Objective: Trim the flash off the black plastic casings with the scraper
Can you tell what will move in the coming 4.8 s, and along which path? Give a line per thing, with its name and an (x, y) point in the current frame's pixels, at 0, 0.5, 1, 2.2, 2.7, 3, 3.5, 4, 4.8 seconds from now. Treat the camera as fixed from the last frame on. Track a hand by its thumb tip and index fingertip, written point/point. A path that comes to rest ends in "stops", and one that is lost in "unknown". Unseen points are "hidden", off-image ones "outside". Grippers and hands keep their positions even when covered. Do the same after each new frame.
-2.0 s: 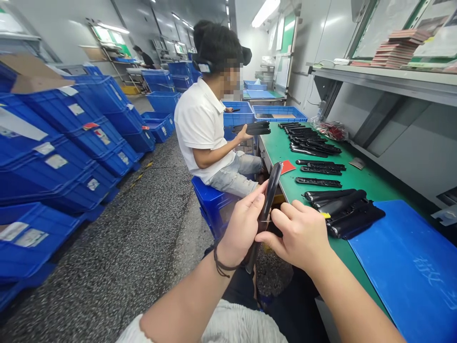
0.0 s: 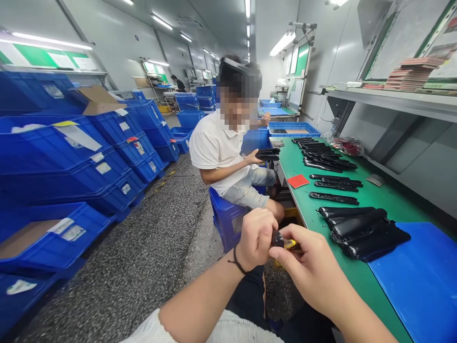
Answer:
yellow-handled scraper knife: (289, 244) (307, 242) (325, 240) (323, 241) (330, 237) (335, 235) (336, 234) (318, 237) (302, 245)
long black plastic casing: (276, 238) (272, 244) (276, 240) (275, 242) (275, 263) (280, 267) (279, 263) (277, 241) (260, 222)
left hand: (274, 225)/(278, 239) (273, 230)/(269, 243) (274, 222)/(274, 241) (273, 225)/(273, 245) (279, 220)/(285, 243) (287, 231)/(286, 258) (286, 218)/(286, 245) (276, 195)/(282, 219) (253, 178)/(266, 197)
right hand: (275, 243)/(280, 247) (263, 269)/(286, 256) (274, 251)/(292, 249) (273, 254)/(289, 248) (301, 230)/(302, 231) (289, 241)/(309, 242) (285, 238)/(302, 242) (270, 252)/(284, 240) (250, 276)/(276, 259)

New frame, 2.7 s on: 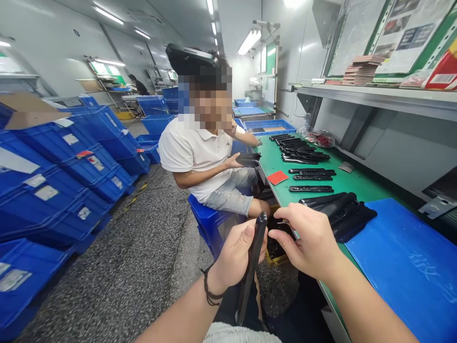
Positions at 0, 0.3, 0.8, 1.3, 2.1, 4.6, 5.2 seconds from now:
yellow-handled scraper knife: (301, 228) (305, 226) (307, 225) (293, 230) (279, 241) outside hidden
long black plastic casing: (251, 265) (256, 268) (255, 264) (252, 242) (236, 225) hidden hidden
left hand: (252, 220)/(261, 242) (260, 230)/(264, 256) (259, 217)/(262, 244) (247, 196)/(257, 219) (224, 181)/(238, 199) unknown
right hand: (273, 227)/(276, 227) (260, 240)/(284, 237) (258, 238)/(278, 238) (244, 255)/(263, 239) (226, 284)/(256, 260) outside unknown

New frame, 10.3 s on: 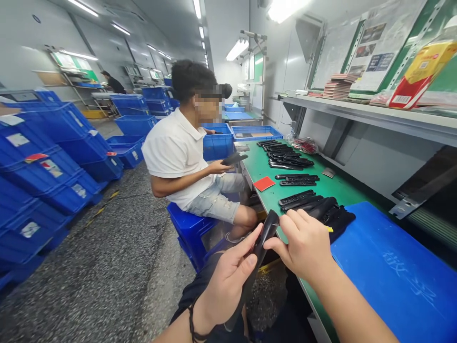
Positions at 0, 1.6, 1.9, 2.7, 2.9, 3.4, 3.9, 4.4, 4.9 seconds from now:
yellow-handled scraper knife: (311, 229) (272, 251) (270, 253) (289, 247) (286, 257) (267, 238) (320, 222) (253, 265) (276, 251)
long black plastic casing: (256, 255) hidden (233, 229) (218, 221) (218, 220) (244, 220) (232, 249) (237, 266) (236, 265)
right hand: (261, 242)/(281, 236) (212, 301)/(245, 268) (217, 284)/(244, 272) (265, 247)/(263, 238) (259, 252)/(252, 242) (250, 239)/(254, 246) (317, 196)/(312, 202) (227, 298)/(254, 271) (228, 293)/(258, 277)

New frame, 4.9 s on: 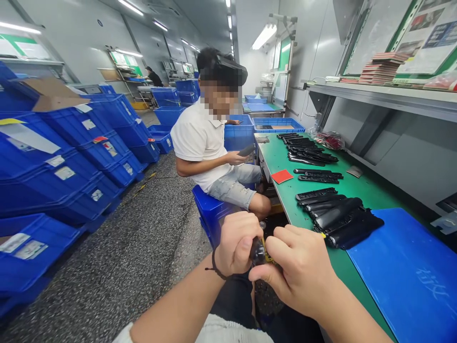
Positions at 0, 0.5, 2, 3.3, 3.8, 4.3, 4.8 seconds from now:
yellow-handled scraper knife: (296, 244) (313, 242) (305, 238) (285, 249) (296, 225) (274, 239) (275, 241)
long black plastic casing: (256, 250) (263, 237) (254, 258) (241, 219) (236, 209) (252, 215) (260, 236)
left hand: (251, 238)/(259, 248) (260, 224)/(266, 247) (260, 212)/(264, 235) (230, 179)/(240, 191) (221, 179)/(228, 188) (232, 189)/(240, 195) (256, 226)/(257, 237)
right hand: (249, 273)/(275, 265) (269, 246)/(285, 258) (251, 254)/(271, 245) (235, 266)/(259, 262) (289, 227)/(293, 204) (263, 235)/(260, 231) (257, 242)/(255, 237)

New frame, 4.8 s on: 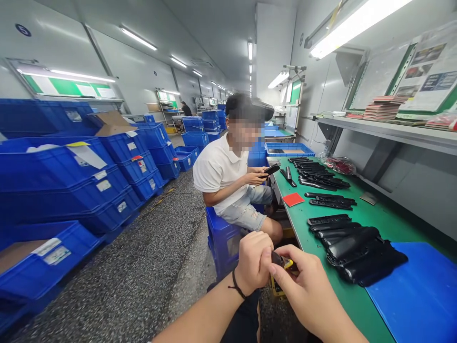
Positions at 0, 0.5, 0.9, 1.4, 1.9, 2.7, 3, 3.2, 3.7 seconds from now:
yellow-handled scraper knife: (288, 264) (287, 268) (286, 272) (317, 271) (281, 270) (309, 271) (310, 271) (304, 270) (310, 270)
long black plastic casing: (274, 258) (268, 257) (268, 261) (270, 260) (264, 255) (258, 260) (246, 246) (245, 246) (253, 251)
left hand: (270, 248)/(271, 259) (263, 242)/(264, 257) (270, 254)/(268, 264) (267, 243)/(268, 258) (263, 251)/(264, 261) (255, 254)/(258, 260) (257, 255)/(255, 254) (258, 256)/(256, 255) (258, 250)/(258, 257)
right hand: (271, 263)/(269, 259) (330, 265)/(315, 265) (269, 295)/(290, 290) (273, 281)/(289, 286) (263, 283)/(282, 287) (267, 279)/(282, 286) (270, 271)/(283, 284) stops

